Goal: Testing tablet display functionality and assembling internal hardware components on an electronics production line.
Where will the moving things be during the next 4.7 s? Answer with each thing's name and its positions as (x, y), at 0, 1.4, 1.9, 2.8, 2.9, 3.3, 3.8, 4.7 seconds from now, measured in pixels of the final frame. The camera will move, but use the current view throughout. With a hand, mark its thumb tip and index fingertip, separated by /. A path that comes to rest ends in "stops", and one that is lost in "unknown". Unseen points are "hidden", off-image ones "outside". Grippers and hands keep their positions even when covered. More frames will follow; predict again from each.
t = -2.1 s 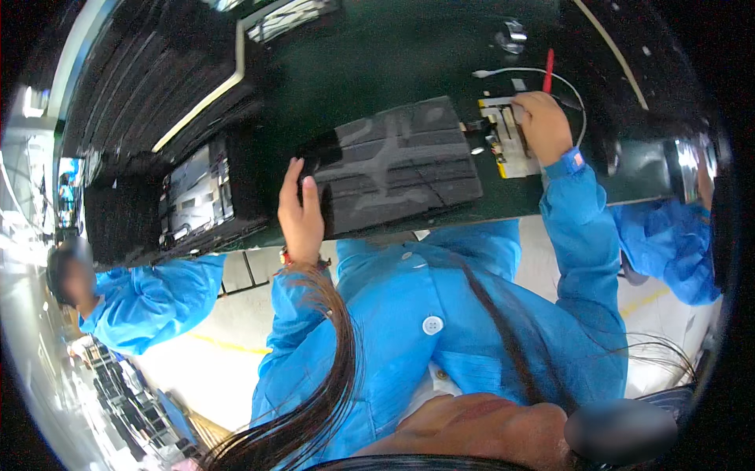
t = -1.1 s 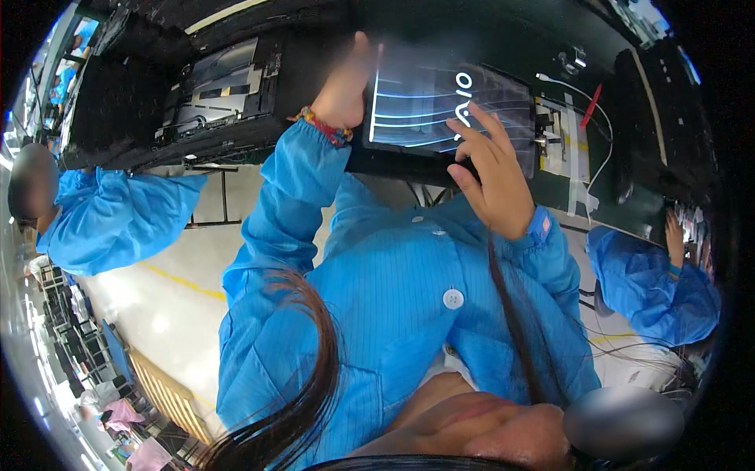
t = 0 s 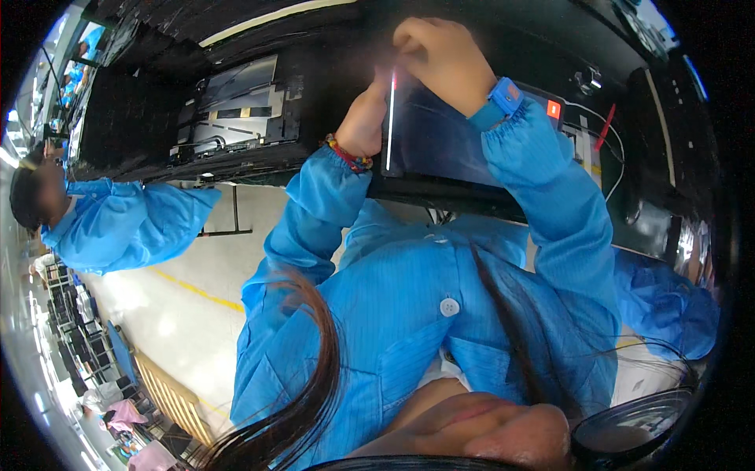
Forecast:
clear protective film: (454, 130) (514, 96) hidden hidden hidden (553, 175) (484, 170) (470, 133)
left hand: (374, 64)/(411, 72) (365, 64)/(411, 73) (362, 73)/(399, 79) (378, 88)/(414, 85) (387, 78)/(419, 82) (379, 68)/(408, 76) (369, 69)/(396, 75) (369, 66)/(410, 76)
right hand: (401, 56)/(401, 43) (550, 52)/(516, 54) (498, 236)/(481, 216) (484, 87)/(482, 70) (579, 113)/(576, 99) (634, 183)/(639, 186) (518, 221)/(509, 208) (422, 127)/(409, 96)

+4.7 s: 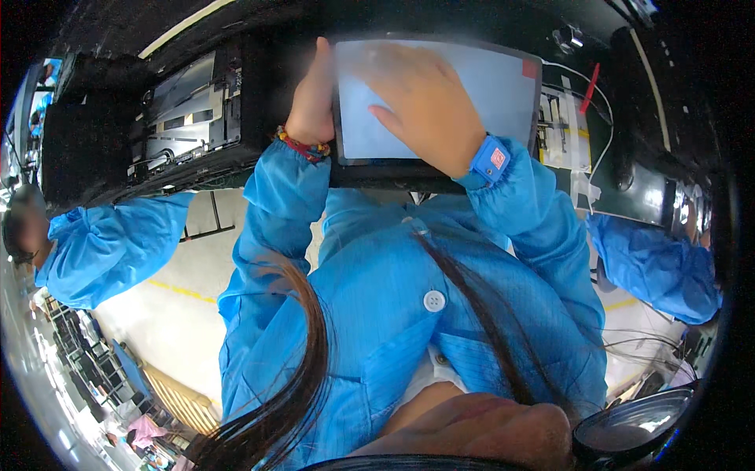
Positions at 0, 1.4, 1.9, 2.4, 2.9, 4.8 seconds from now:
tablet display assembly: (436, 104) (430, 102) (433, 101) (424, 103) (408, 98) (411, 89)
clear protective film: (436, 104) (430, 102) (433, 101) (424, 103) (408, 98) (411, 89)
left hand: (316, 43)/(365, 47) (314, 43)/(350, 44) (316, 45)/(361, 49) (305, 44)/(352, 50) (285, 42)/(342, 47) (293, 36)/(344, 46)
right hand: (380, 102)/(360, 70) (527, 177)/(528, 172) (479, 191)/(479, 183) (555, 94)/(553, 83) (540, 78)/(541, 69) (608, 128)/(613, 109)

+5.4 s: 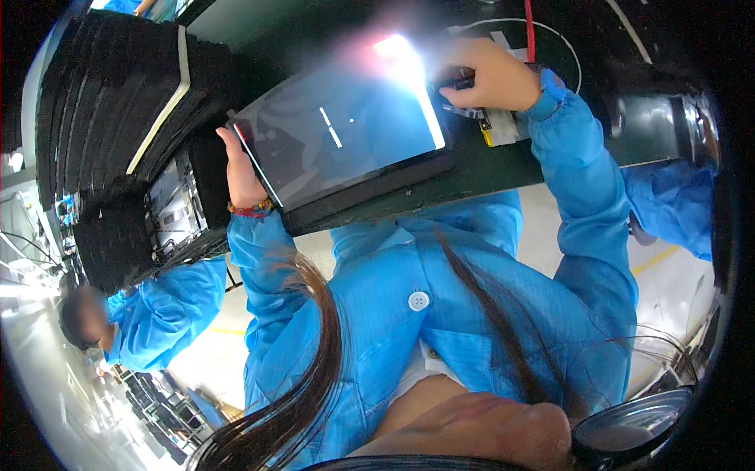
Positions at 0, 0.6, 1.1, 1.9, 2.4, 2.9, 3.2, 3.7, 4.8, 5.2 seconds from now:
right hand: (447, 95)/(437, 77) (434, 99)/(432, 72) (436, 81)/(433, 75) (437, 86)/(437, 81) (436, 84)/(437, 80) (429, 82)/(429, 75) (462, 68)/(455, 51) (592, 82)/(601, 63) (458, 82)/(441, 57) (452, 88)/(445, 71)

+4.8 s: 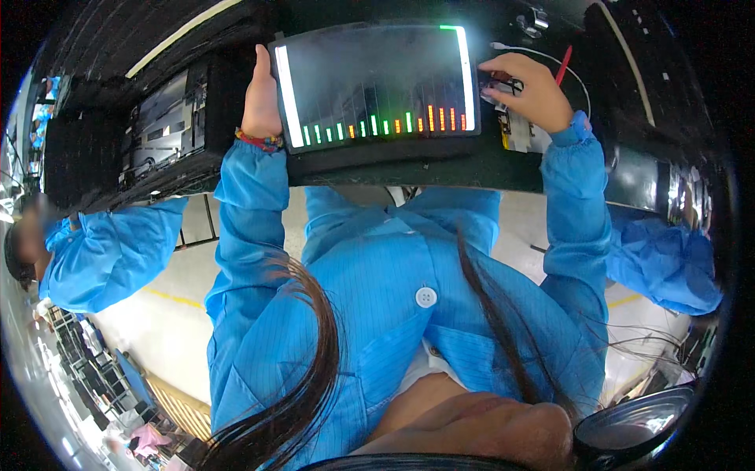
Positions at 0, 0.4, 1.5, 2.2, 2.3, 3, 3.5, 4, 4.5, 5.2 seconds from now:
tablet display assembly: (373, 85) (373, 86) (375, 84) (367, 89) (363, 89) (358, 93) (360, 100) (359, 106) (363, 96) (385, 72)
clear protective film: (373, 85) (373, 86) (375, 84) (367, 89) (363, 89) (358, 93) (360, 100) (359, 106) (363, 96) (385, 72)
white USB cable: (577, 78) (577, 78) (577, 78) (585, 93) (585, 95) (587, 95) (585, 92) (582, 91) (581, 89) (579, 84)
right hand: (492, 89)/(485, 63) (484, 93)/(483, 77) (491, 45)/(486, 21) (483, 81)/(482, 74) (480, 82)/(481, 75) (481, 90)/(479, 81) (484, 100)/(482, 93) (482, 104)/(481, 98) (479, 96)/(477, 85) (492, 65)/(499, 55)

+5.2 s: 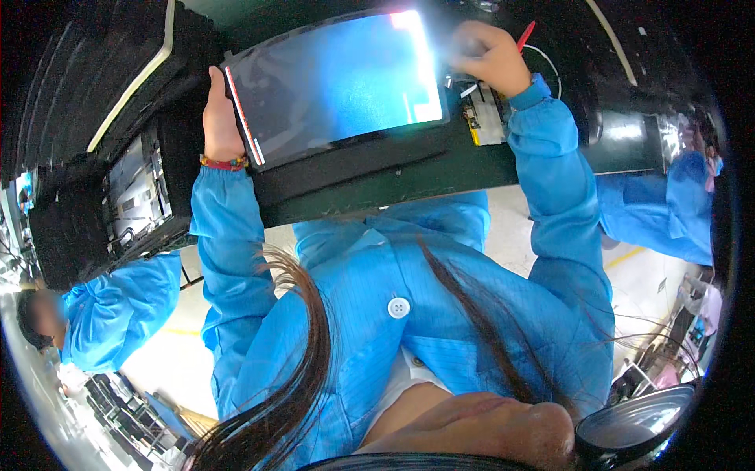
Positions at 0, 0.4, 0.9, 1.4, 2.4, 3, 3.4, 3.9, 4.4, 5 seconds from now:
tablet display assembly: (336, 86) (332, 88) (335, 89) (335, 86) (336, 87) (337, 131) (327, 136) (323, 116) (319, 71) (316, 34)
red pen: (525, 35) (525, 35) (525, 35) (525, 35) (525, 35) (525, 35) (495, 38) (585, 38) outside outside
black foam pad: (352, 159) (352, 159) (352, 159) (352, 159) (352, 159) (352, 159) (352, 159) (336, 129) (333, 90) (330, 51)
left hand: (216, 70)/(256, 65) (218, 70)/(258, 65) (216, 72)/(253, 66) (218, 71)/(253, 63) (233, 69)/(251, 62) (252, 186)/(262, 159) (256, 184)/(269, 155) (350, 151)/(358, 109) unknown
right hand: (445, 55)/(451, 41) (434, 100)/outside (483, 61)/(478, 55) (490, 58)/(484, 50) (461, 85)/(473, 62) (441, 60)/(431, 21) (507, 32)/(500, 16) (537, 12)/(541, 4) (389, 24)/(407, 23) (394, 23)/(414, 20)

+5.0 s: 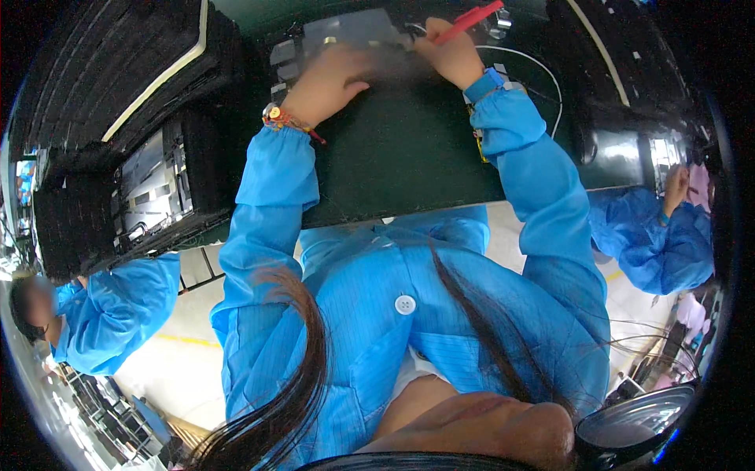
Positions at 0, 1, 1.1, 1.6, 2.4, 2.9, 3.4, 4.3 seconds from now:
tablet display assembly: (348, 49) outside stops
tablet display assembly: (151, 186) (151, 186) (151, 186) (151, 186) (145, 190) (298, 149) (369, 128) (352, 199)
red pen: (468, 21) hidden hidden (546, 74) stops
black foam pad: (354, 67) outside outside hidden hidden hidden hidden hidden
black foam pad: hidden hidden hidden hidden (167, 190) (326, 216) (399, 173) (302, 167)
left hand: (362, 84)/(374, 62) (363, 27)/(356, 11) (371, 36)/(368, 21) (267, 180)/(269, 153) (174, 236)/(157, 215) (223, 247)/(183, 212) (277, 179)/(270, 151) (285, 243)/(291, 239)
right hand: (412, 44)/(430, 43) (503, 22)/outside (498, 17)/outside (360, 81)/(345, 43) (156, 190)/(161, 175) (399, 146)/(375, 96) (443, 139)/(446, 100) (461, 132)/(450, 122)

